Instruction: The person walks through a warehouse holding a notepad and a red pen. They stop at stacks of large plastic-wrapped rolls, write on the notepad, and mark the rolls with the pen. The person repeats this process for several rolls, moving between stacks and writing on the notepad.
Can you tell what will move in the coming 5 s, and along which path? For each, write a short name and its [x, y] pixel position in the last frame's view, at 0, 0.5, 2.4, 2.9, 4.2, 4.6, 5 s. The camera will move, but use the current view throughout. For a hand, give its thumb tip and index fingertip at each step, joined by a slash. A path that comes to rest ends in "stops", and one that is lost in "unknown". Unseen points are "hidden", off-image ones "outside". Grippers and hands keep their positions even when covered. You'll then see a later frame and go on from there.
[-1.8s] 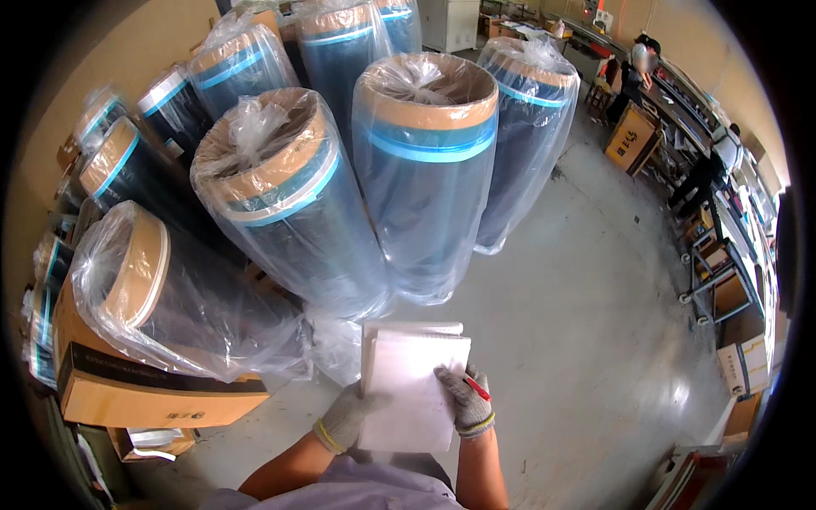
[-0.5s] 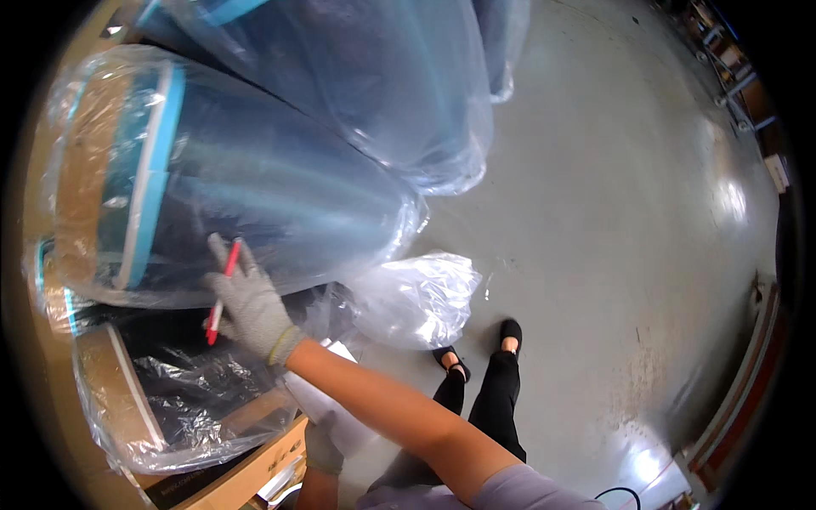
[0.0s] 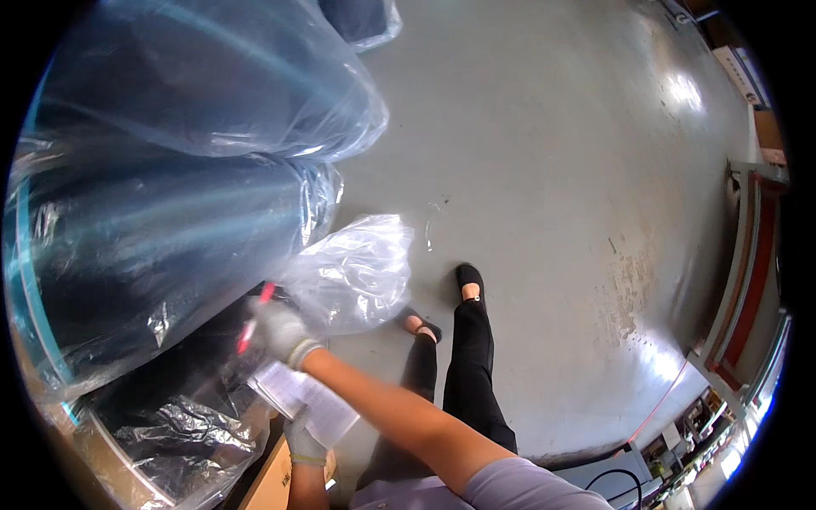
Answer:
white paper notepad: [303, 400] [369, 347] [480, 299] [483, 340] [459, 354] [411, 375] [438, 368]
red pen: [255, 317] [415, 332] [527, 311] [545, 348] [528, 363] [481, 374] [504, 370]
crumpled clear plastic bag: [349, 273] [349, 273] [356, 391] [347, 387] stops
clear plastic roll cover: [159, 261] [159, 261] [159, 261] [159, 261] [124, 253] [154, 316] [145, 261]
large blue roll with white and blue bands: [159, 261] [159, 261] [159, 261] [159, 261] [139, 257] [172, 313] [154, 276]
left hand: [307, 408]/[303, 391] [361, 368]/[352, 348] [309, 378]/[294, 375] unknown
right hand: [252, 338]/[254, 314] [391, 331]/[384, 331] [504, 299]/[502, 289] [517, 343]/[517, 319] [495, 357]/[494, 333] [445, 376]/[444, 349] [472, 369]/[471, 346]

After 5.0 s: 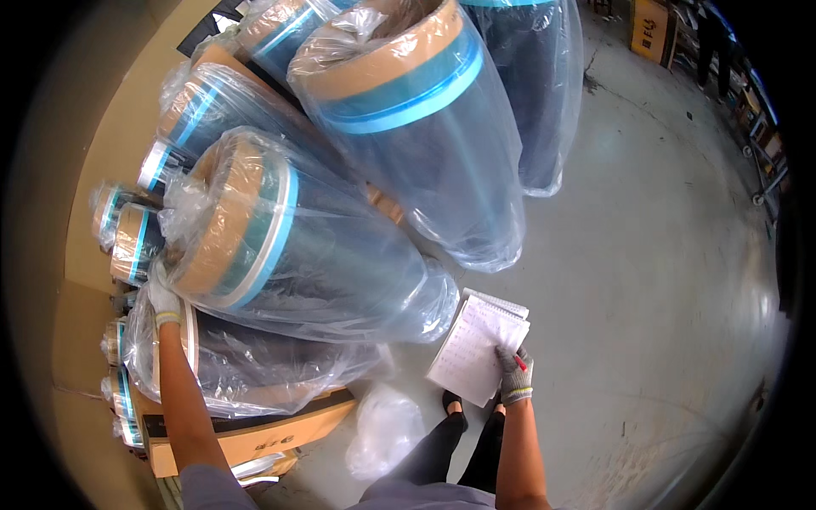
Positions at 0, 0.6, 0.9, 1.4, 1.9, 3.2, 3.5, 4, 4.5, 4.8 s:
white paper notepad: [478, 347] [502, 356] [526, 354] [551, 358] [557, 356] [512, 375] [521, 388] [523, 392] [521, 399] [464, 422]
red pen: [518, 361] [538, 374] [556, 378] [571, 388] [583, 387] [558, 409] [564, 425] [566, 422] [569, 429] [521, 444]
clear plastic roll cover: [303, 242] [314, 250] [303, 250] [303, 256] [299, 249] [296, 248] [318, 236] [340, 207] [237, 249] [214, 240]
large blue roll with white and blue bands: [316, 249] [334, 258] [324, 258] [359, 275] [336, 304] stops
left hand: [158, 267]/[160, 259] [181, 283]/[181, 275] [166, 270]/[159, 265] [183, 221]/[176, 214] [141, 309]/[132, 280] [147, 465]/[129, 440] [231, 405]/[197, 369] [251, 262]/[252, 249] unknown
right hand: [498, 349]/[501, 341] [523, 358]/[524, 351] [544, 359]/[545, 353] [567, 367]/[566, 364] [573, 367]/[575, 360] [535, 391]/[549, 368] [543, 406]/[555, 384] [549, 407]/[557, 388] [548, 413]/[552, 394] [498, 431]/[501, 414]

